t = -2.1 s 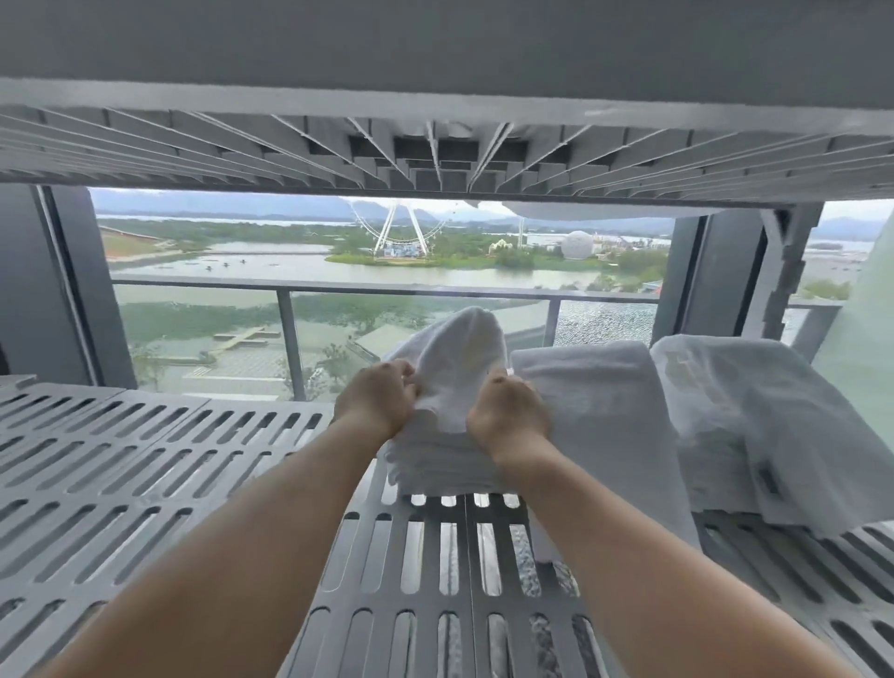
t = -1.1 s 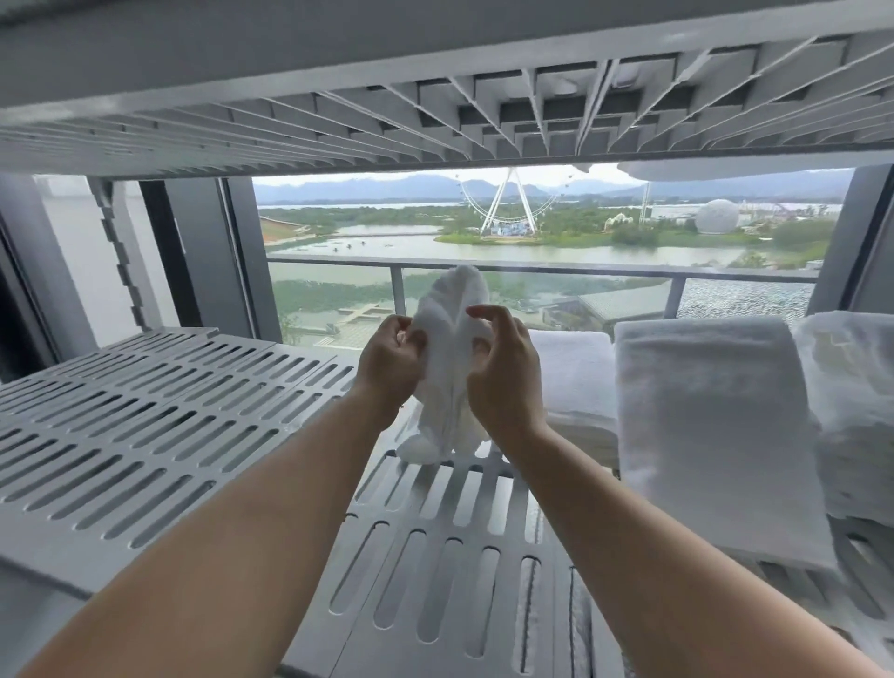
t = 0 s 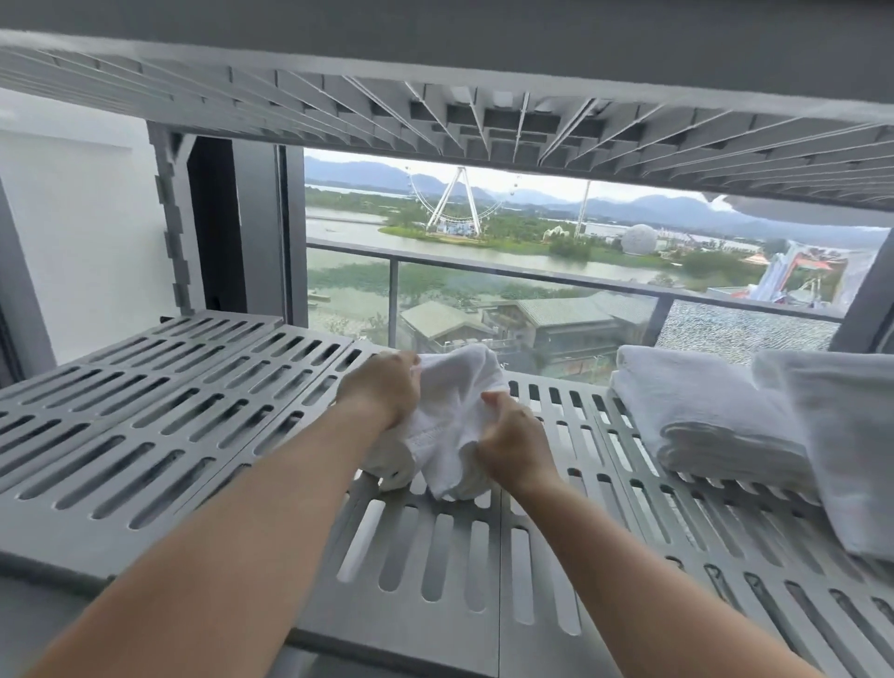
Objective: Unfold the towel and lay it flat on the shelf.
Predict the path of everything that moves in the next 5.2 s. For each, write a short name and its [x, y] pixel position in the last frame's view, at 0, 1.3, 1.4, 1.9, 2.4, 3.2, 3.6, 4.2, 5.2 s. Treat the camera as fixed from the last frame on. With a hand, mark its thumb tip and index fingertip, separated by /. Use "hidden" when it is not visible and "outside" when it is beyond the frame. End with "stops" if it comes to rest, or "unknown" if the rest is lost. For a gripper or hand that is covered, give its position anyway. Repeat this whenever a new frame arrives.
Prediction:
white towel: [440, 419] [364, 392] stops
white towel with yellow streak: [845, 440] [845, 440] [845, 440] [845, 440] [843, 450] [789, 408] [721, 387] [535, 368] [542, 413]
left hand: [408, 369]/[415, 363] [534, 377]/[526, 366] [570, 384]/[558, 371] [832, 413]/[794, 406] [883, 433]/[826, 391] [804, 372]/[829, 345] [748, 334]/[772, 311] [531, 322]/[560, 297] [529, 350]/[553, 343]
right hand: [473, 442]/[483, 398] [579, 421]/[580, 404] [623, 426]/[625, 409] outside outside outside outside [642, 309]/[625, 281] [612, 367]/[607, 348]

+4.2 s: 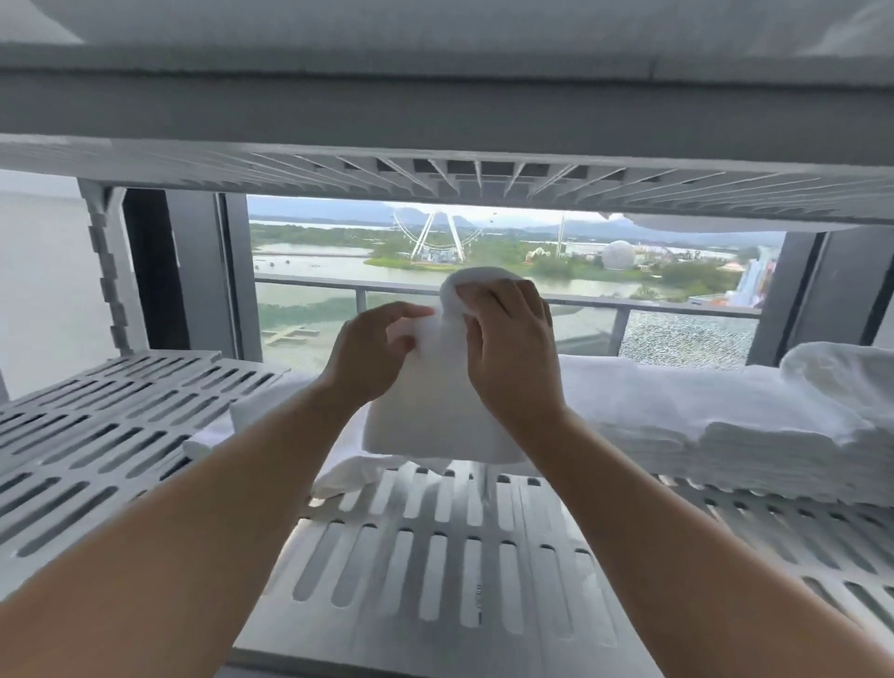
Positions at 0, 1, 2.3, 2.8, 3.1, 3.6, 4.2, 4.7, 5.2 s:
white towel with yellow streak: [440, 380] [463, 423] [458, 416] stops
stained white towel with label: [845, 389] [845, 389] [845, 389] [845, 389] outside outside outside [708, 416] [604, 450]
left hand: [408, 337]/[431, 312] [425, 363]/[448, 356] [681, 381]/[682, 382] [889, 415]/[855, 394] [852, 394]/[807, 365] [858, 389]/[849, 355] [881, 337]/outside [651, 372]/[660, 337] [554, 451]/[556, 432]
right hand: [481, 318]/[467, 294] [490, 373]/[486, 356] [755, 419]/[748, 424] outside outside outside outside [751, 359]/[757, 349] [657, 482]/[634, 454]

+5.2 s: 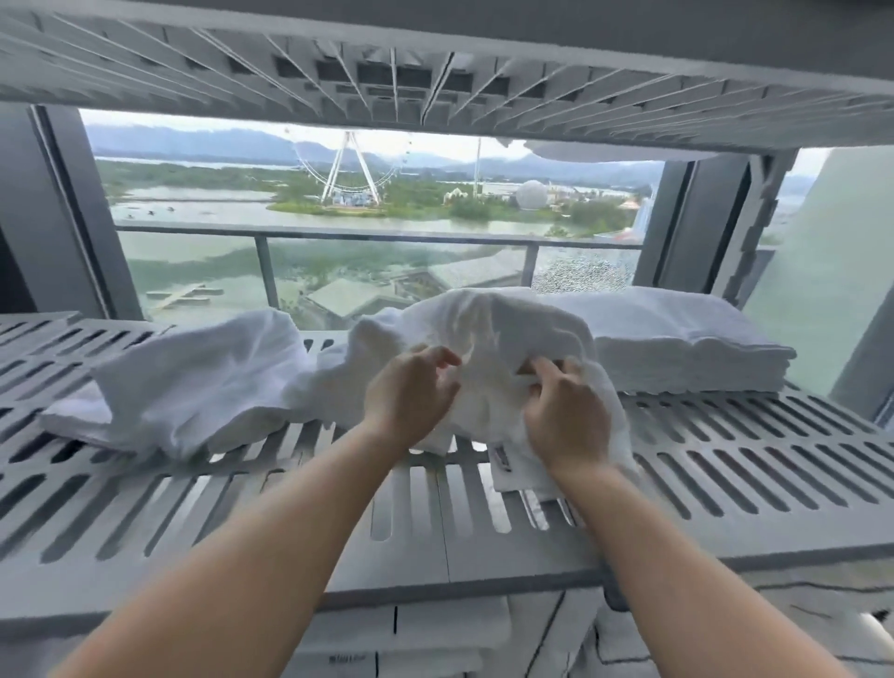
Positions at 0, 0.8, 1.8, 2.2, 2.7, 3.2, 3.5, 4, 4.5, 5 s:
white towel: [196, 384] [196, 384] [198, 368] [200, 369] [198, 370] [195, 373] [178, 377] [181, 366] [80, 368] [129, 371]
stained white towel with label: [503, 370] [529, 376] stops
left hand: [456, 376]/[458, 358] [261, 422]/[262, 406] [150, 412]/[161, 368] [139, 411]/[153, 379] [136, 398]/[158, 379] [111, 398]/[132, 388] [81, 396]/[80, 415] [117, 407]/[119, 404] outside [20, 378]/[83, 345]
right hand: [546, 392]/[528, 371] [325, 426]/[322, 409] [178, 387]/[218, 360] [187, 390]/[215, 359] [231, 380]/[233, 388] [229, 386]/[240, 392] [191, 412]/[224, 402] [212, 400]/[216, 403] [204, 403]/[198, 392] [158, 415]/[183, 417]

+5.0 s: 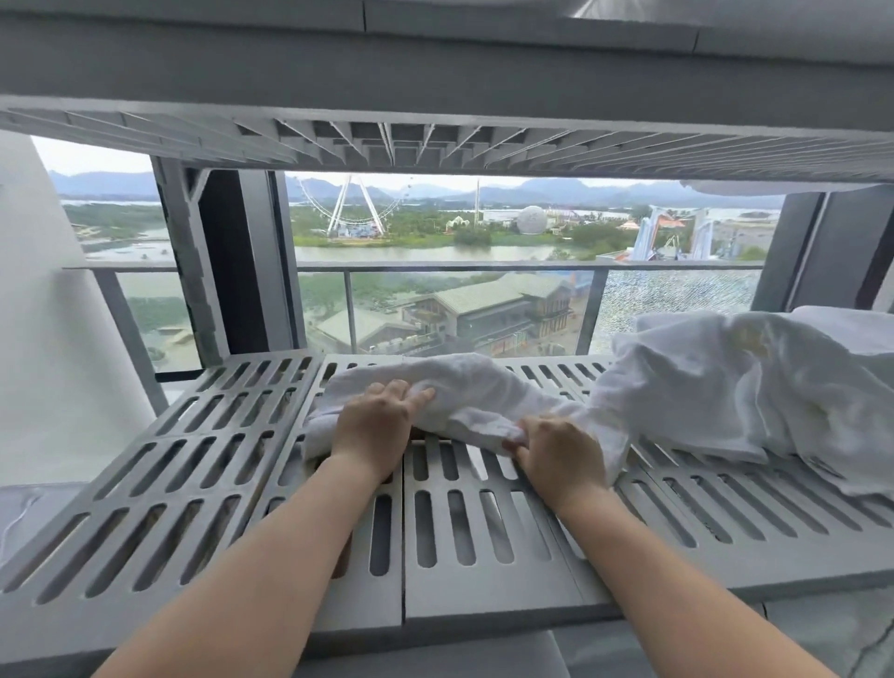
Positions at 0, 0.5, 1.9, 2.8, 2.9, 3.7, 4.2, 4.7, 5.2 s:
white towel: [461, 398] [467, 410] [457, 488] [464, 498] [468, 504] [448, 459] [424, 395] [436, 404] [455, 444]
left hand: [393, 407]/[431, 376] [385, 398]/[436, 380] [393, 491]/[395, 488] [429, 434]/[359, 496] [411, 420]/[370, 481] [406, 392]/[369, 412] [392, 361]/[365, 371] [387, 437]/[385, 411] [352, 502]/[383, 490]
right hand: [511, 436]/[523, 437] [502, 439]/[526, 435] [548, 462]/[552, 455] [557, 443]/[557, 474] [564, 450]/[553, 469] [510, 428]/[521, 437] [491, 376]/[492, 374] [498, 415]/[512, 436] [540, 476]/[550, 489]

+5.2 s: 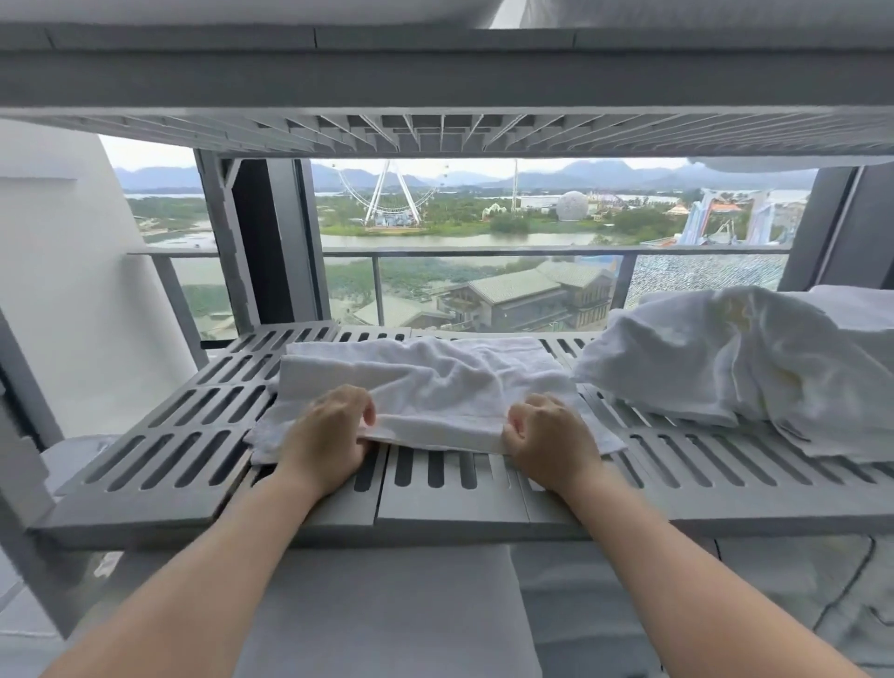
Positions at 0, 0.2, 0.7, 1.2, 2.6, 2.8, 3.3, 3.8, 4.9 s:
white towel: [436, 394] [436, 397] [429, 395] [436, 397] [404, 434] [397, 433] [397, 439] [383, 414] [414, 416]
left hand: [347, 438]/[371, 428] [350, 445]/[373, 423] [355, 433]/[371, 426] [367, 415]/[366, 421] [292, 408]/[335, 420] [263, 368]/[272, 359] [300, 352]/[289, 363] [314, 329]/[318, 314] [350, 300]/[372, 297]
right hand: [510, 425]/[519, 437] [490, 459]/[493, 438] [501, 450]/[494, 428] [504, 449]/[499, 436] [436, 405]/[443, 415] [398, 375]/[406, 381] [360, 351]/[351, 343] [380, 302]/[377, 303] [425, 316]/[399, 305]

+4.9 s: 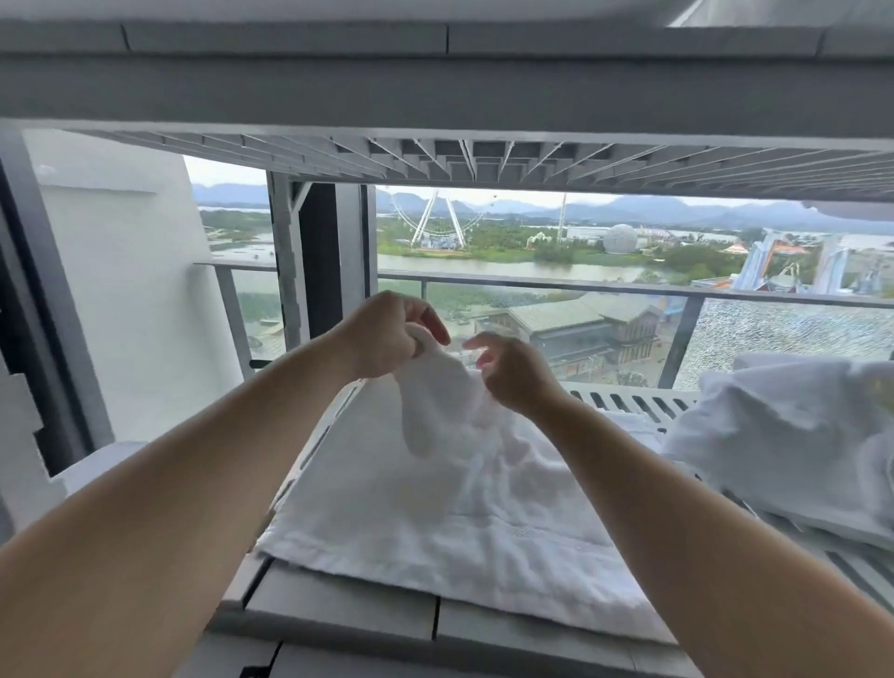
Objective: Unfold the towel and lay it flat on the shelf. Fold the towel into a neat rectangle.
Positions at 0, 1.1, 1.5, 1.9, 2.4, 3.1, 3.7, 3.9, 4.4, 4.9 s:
white towel: [475, 482] [472, 453] [475, 445] [495, 432] [494, 483] [501, 522] [511, 551] [512, 539] [519, 563] [509, 495]
left hand: [418, 345]/[444, 344] [343, 276]/[380, 240] [321, 254]/[350, 234] [432, 329]/[418, 300] [430, 421]/[426, 388] [373, 466]/[369, 454] [445, 480]/[429, 473] [504, 573]/[481, 503] [513, 442]/[497, 423] [489, 406]/[462, 386]
right hand: [497, 367]/[467, 350] [439, 329]/[453, 317] [500, 364]/[503, 351] [522, 371]/[539, 318] [527, 413]/[532, 428] [557, 451]/[574, 418] [606, 540]/[622, 510] [595, 543]/[619, 501] [586, 467]/[587, 453] [543, 419]/[556, 403]

